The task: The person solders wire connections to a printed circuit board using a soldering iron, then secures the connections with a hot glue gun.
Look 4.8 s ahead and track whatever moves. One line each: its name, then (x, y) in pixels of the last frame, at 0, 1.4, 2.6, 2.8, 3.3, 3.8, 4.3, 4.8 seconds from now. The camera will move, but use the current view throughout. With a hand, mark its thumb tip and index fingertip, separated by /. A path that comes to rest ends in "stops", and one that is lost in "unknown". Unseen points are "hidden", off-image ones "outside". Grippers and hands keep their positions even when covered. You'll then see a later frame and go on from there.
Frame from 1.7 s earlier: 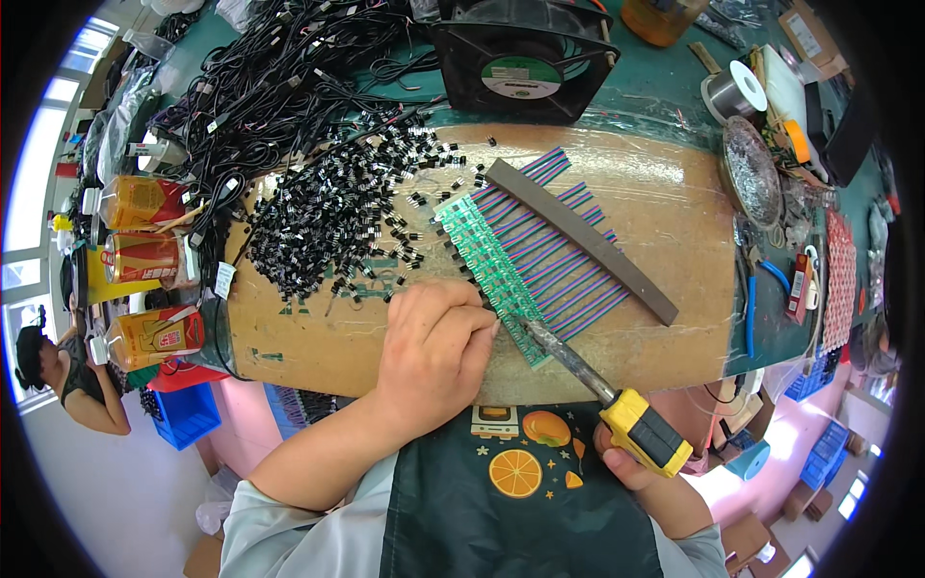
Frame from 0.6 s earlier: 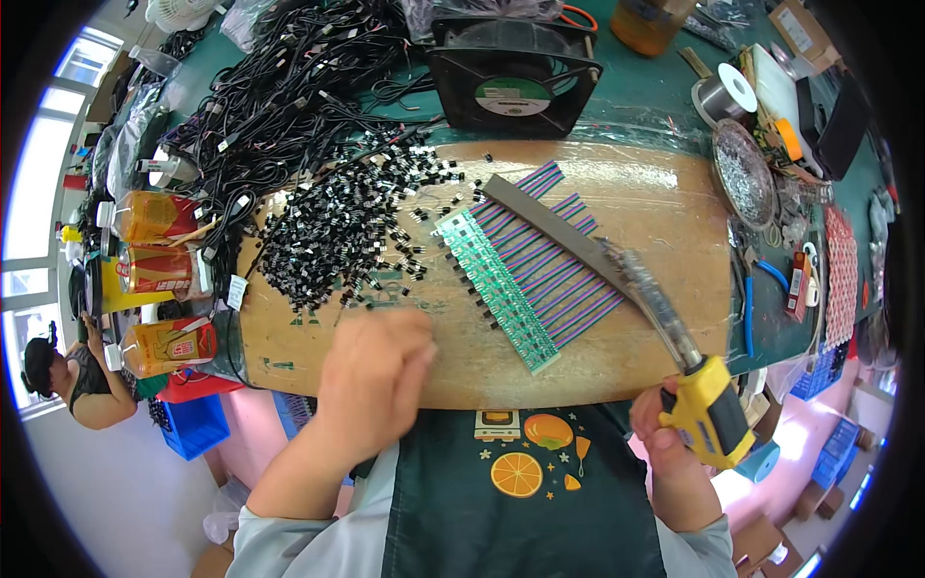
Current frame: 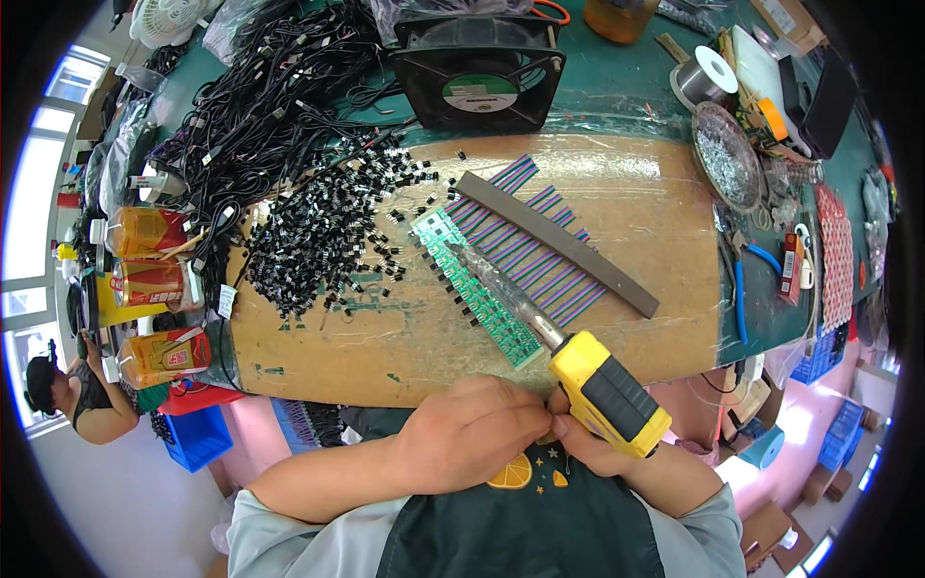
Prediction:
yellow soldering gun: (590, 373) (615, 413) (622, 416) (622, 416) (753, 368) (773, 326) (717, 361) (599, 386)
left hand: (528, 433)/(547, 420) (473, 344)/(476, 333) (473, 343)/(475, 335) (473, 343)/(475, 334) (476, 341)/(477, 335) (349, 316)/(337, 313) (337, 320)/(331, 318) (508, 443)/(535, 426)
right hand: (540, 429)/(539, 400) (586, 453)/(587, 428) (591, 451)/(599, 451) (591, 451)/(599, 450) (707, 406)/(710, 351) (737, 356)/(741, 312) (674, 407)/(679, 343) (546, 447)/(553, 423)

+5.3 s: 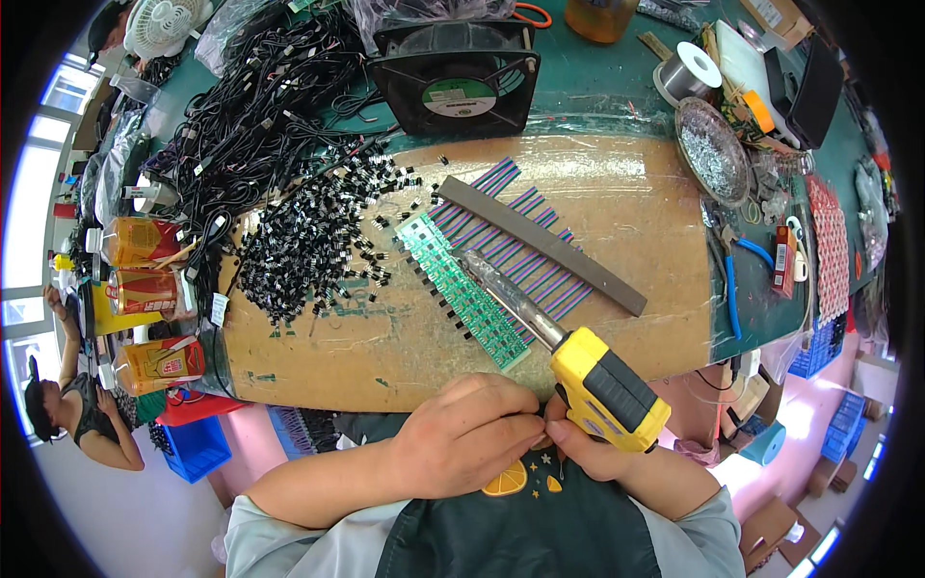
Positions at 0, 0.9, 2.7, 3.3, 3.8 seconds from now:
yellow soldering gun: (590, 370) (617, 418) (612, 426) (673, 394) (612, 425)
left hand: (530, 438)/(541, 422) (466, 352)/(467, 346) stops
right hand: (542, 432)/(544, 416) (589, 464)/(587, 445) (587, 464)/(587, 440) (631, 438)/(630, 434) (591, 458)/(603, 449)

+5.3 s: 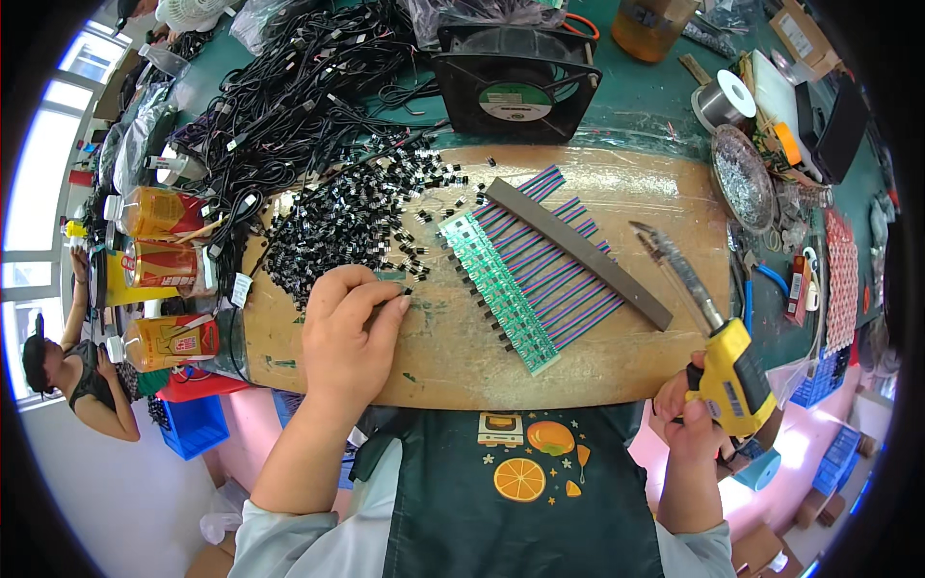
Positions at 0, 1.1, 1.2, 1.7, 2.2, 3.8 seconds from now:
yellow soldering gun: (728, 358) (595, 384) (595, 383) (598, 377) (630, 428) (625, 443)
small black electronic component: (406, 292) hidden hidden (567, 422) (519, 361) (519, 357)
left hand: (390, 300)/(385, 294) (544, 449)/(565, 434) (546, 447)/(565, 434) (546, 440)/(560, 428) (501, 363)/(505, 357) (501, 366)/(508, 357)
right hand: (690, 408)/(692, 345) (553, 441)/(556, 409) (554, 441)/(557, 406) (561, 440)/(564, 409) (598, 474)/(594, 433) (595, 478)/(604, 447)

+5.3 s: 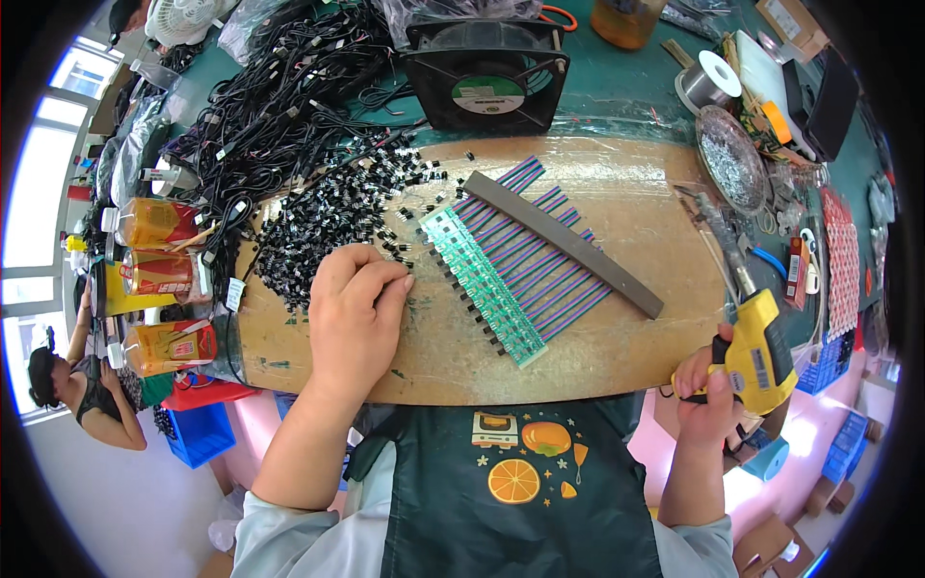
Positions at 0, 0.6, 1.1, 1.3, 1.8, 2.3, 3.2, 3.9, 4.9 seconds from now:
yellow soldering gun: (756, 332) (630, 406) (600, 393) (591, 392) (631, 436) (624, 439) (624, 438) (625, 441) (804, 285)
small black electronic component: (410, 269) (541, 419) (554, 425) (560, 427) (509, 362) stops
left hand: (399, 280)/(394, 271) (526, 423)/(529, 407) (552, 452)/(557, 437) (541, 449)/(557, 437) (498, 366)/(501, 360) stops
right hand: (717, 374)/(720, 318) (573, 452)/(581, 419) (555, 445)/(556, 407) (554, 444)/(555, 407) (600, 477)/(596, 439) (594, 477)/(598, 444) (595, 475)/(602, 445) (597, 476)/(602, 447) (771, 328)/(777, 294)

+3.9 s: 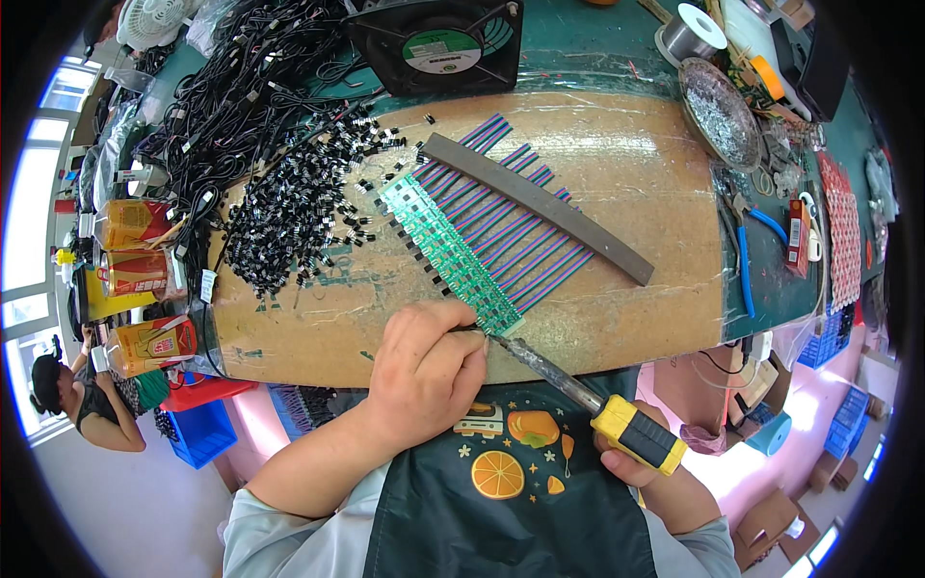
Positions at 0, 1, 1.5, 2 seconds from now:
yellow soldering gun: (620, 420) (807, 250) (707, 273) (709, 282)
left hand: (476, 348)/(477, 339) (474, 350)/(473, 340) (278, 171)/(268, 162) (296, 77)/(281, 5)
right hand: (592, 459)/(595, 428) (773, 297)/(778, 260) (677, 336)/(665, 273) (675, 340)/(664, 280)

